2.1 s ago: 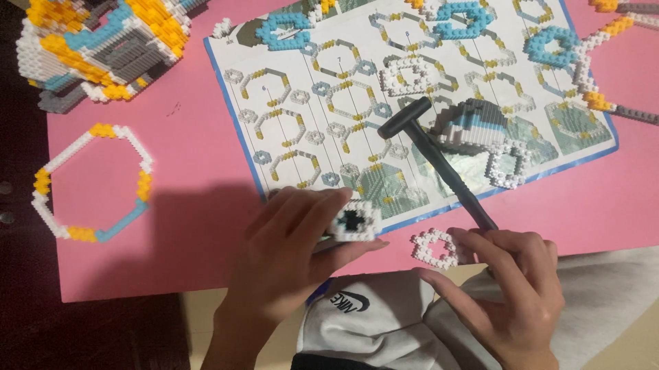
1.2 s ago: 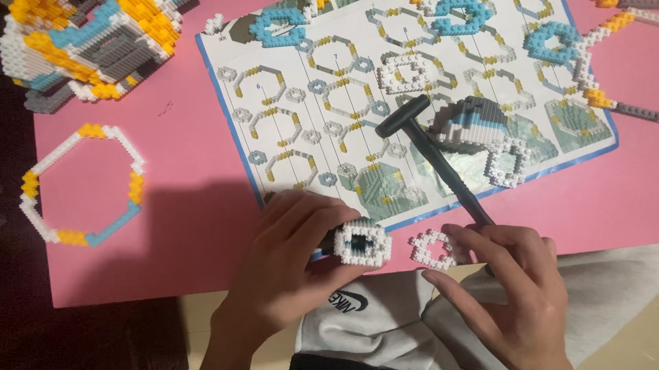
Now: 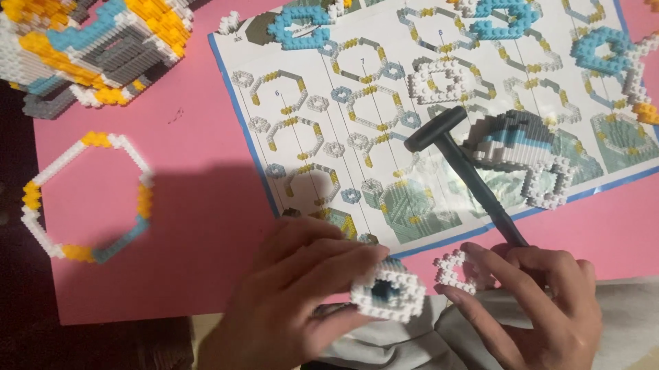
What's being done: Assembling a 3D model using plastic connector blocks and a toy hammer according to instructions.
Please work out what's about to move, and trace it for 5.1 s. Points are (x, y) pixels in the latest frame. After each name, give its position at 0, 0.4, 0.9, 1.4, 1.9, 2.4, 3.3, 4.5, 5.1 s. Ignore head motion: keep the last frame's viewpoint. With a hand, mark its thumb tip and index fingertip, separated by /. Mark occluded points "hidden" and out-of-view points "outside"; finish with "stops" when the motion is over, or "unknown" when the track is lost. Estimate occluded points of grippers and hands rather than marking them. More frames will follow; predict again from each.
white, blue and gray block stack: (387, 290) (344, 244) (369, 147) (356, 133) (345, 121) (342, 101) (356, 133) (342, 130) (380, 222)
small white pointed block ring: (457, 271) (458, 273) (457, 272) (461, 269) (466, 267) (473, 268) (468, 269) (469, 275) (479, 283)
left hand: (375, 321)/(378, 255) (334, 280)/(347, 211) (361, 179)/(359, 132) (340, 175)/(351, 115) (321, 143)/(341, 113) (313, 128)/(337, 82) (350, 174)/(356, 111) (348, 165)/(333, 109) (365, 250)/(369, 215)
right hand: (449, 301)/(473, 256) (445, 298)/(474, 258) (436, 279)/(476, 253) (443, 276)/(482, 251) (452, 276)/(487, 251) (453, 275)/(492, 250) (449, 276)/(492, 251) (458, 305)/(492, 258) (474, 315)/(505, 269)

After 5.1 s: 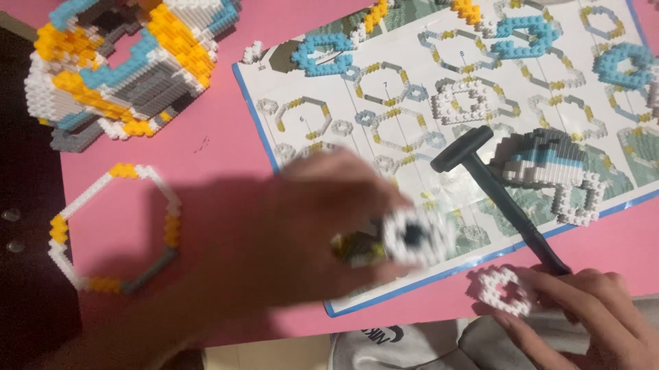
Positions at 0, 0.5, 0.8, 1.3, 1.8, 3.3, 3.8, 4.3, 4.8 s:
white, blue and gray block stack: (416, 236) (439, 293) (435, 298) (432, 297) (436, 300) (436, 303) (433, 304) (439, 303) (453, 304)
small white pointed block ring: (505, 292) (504, 333) (481, 324) (463, 310) (452, 310) (450, 318) (437, 308) (446, 311) (458, 308)
left hand: (401, 265)/(406, 231) (427, 316)/(427, 262) (421, 313)/(420, 276) (421, 312)/(415, 276) (415, 313)/(418, 276) (424, 287)/(413, 277) (414, 271)/(411, 275) (423, 293)/(414, 276) (430, 312)/(448, 283)
right hand: (501, 324)/(531, 277) (501, 342)/(521, 305) (467, 346)/(497, 303) (440, 333)/(470, 285) (424, 331)/(451, 281) (467, 305)/(453, 300) (450, 303)/(463, 289) (449, 302)/(441, 288) (430, 328)/(444, 271)

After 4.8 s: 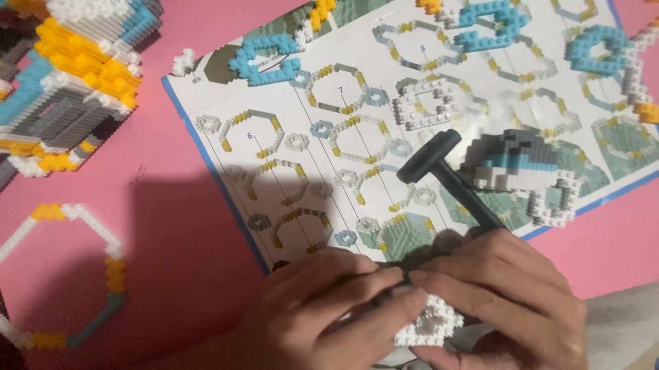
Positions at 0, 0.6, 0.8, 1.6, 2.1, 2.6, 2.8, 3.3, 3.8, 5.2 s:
white, blue and gray block stack: (424, 318) (424, 309) (419, 298) (411, 306) (407, 308) (409, 305) (406, 290) (426, 311) (425, 310) (420, 315)
small white pointed block ring: (429, 322) (429, 301) (424, 296) (413, 311) (409, 316) (412, 315) (418, 313) (435, 326) (433, 322) (424, 290)
left hand: (401, 326)/(418, 297) (410, 354)/(419, 274) (395, 321)/(416, 274) (397, 326)/(404, 277) (404, 309)/(389, 278) (383, 277)/(390, 268) (404, 309)/(414, 294) (409, 294)/(402, 284) (391, 320)/(403, 286) outside/(418, 270)
right hand: (402, 343)/(415, 280) outside/(457, 262) (417, 353)/(441, 268) (408, 337)/(421, 290) (419, 297)/(430, 286) (423, 300)/(431, 273) (425, 293)/(433, 273) (433, 310)/(433, 289) (426, 308)/(430, 285) (423, 358)/(444, 282)

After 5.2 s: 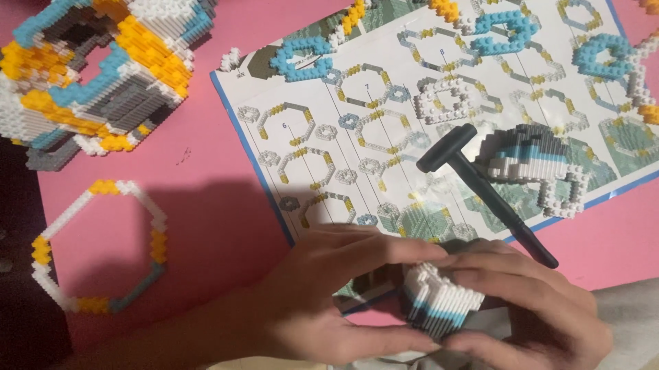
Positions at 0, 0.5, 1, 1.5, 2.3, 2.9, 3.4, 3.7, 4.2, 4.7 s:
white, blue and gray block stack: (441, 304) (437, 299) (430, 293) (429, 287) (445, 305) (437, 303) (450, 308) (445, 287) stops
small white pointed block ring: (445, 281) (444, 279) (438, 279) (433, 270) (454, 287) (446, 285) (461, 284) (451, 266) (450, 265) (452, 272)
left hand: (425, 361)/(442, 255) (428, 346)/(442, 263) (411, 330)/(436, 267) (417, 321)/(439, 247) (431, 357)/(458, 276) (434, 349)/(464, 283) (439, 368)/(463, 272) (438, 333)/(456, 252) (436, 327)/(457, 248) (435, 317)/(451, 256)
right hand: (441, 350)/(463, 278) (427, 329)/(454, 272) (416, 317)/(451, 271) (415, 310)/(450, 271) (454, 333)/(479, 289) (448, 313)/(463, 284) (458, 340)/(479, 279) (450, 317)/(476, 267) (460, 282)/(470, 267) (438, 294)/(463, 262)

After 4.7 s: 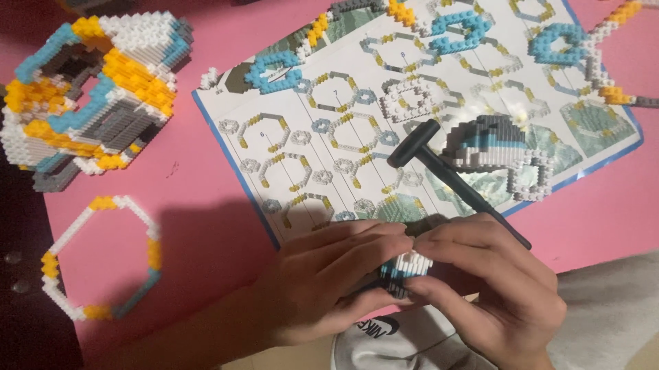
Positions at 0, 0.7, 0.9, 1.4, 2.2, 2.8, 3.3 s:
white, blue and gray block stack: (405, 271) (413, 283) (412, 288) (407, 281) (413, 265) (436, 314) (427, 303)
small white pointed block ring: (412, 259) (413, 260) (409, 269) (405, 264) (415, 247) (445, 300) (428, 302)
left hand: (400, 303)/(403, 242) (393, 321)/(394, 248) (393, 317)/(400, 256) (382, 315)/(407, 247) (404, 290)/(410, 228) (411, 311)/(438, 270) (430, 367)/(428, 253)
right hand: (404, 282)/(424, 250) (421, 312)/(442, 263) (400, 329)/(422, 260) (391, 334)/(412, 259) (421, 300)/(442, 242) outside/(434, 224) (392, 320)/(440, 253)

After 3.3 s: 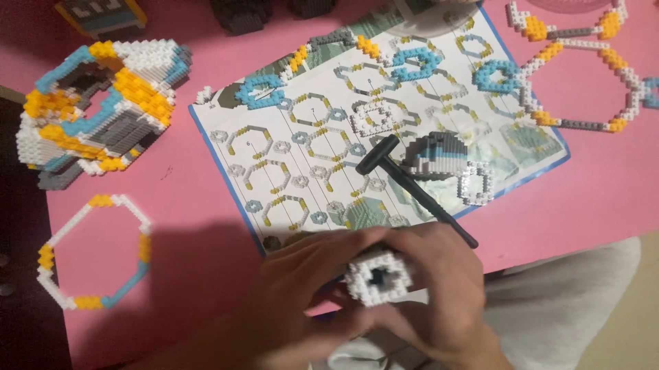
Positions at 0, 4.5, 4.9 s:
white, blue and gray block stack: (378, 277) (322, 167) (318, 179)
small white pointed block ring: (379, 276) (321, 162) (317, 176)
white, blue and gray block stack: (438, 157) (438, 157) (423, 206)
left hand: (381, 333)/(375, 231) (325, 182)/(322, 146) (316, 193)/(325, 145)
right hand: (351, 297)/(389, 235) (494, 238)/(521, 133) (418, 228)/(428, 185)

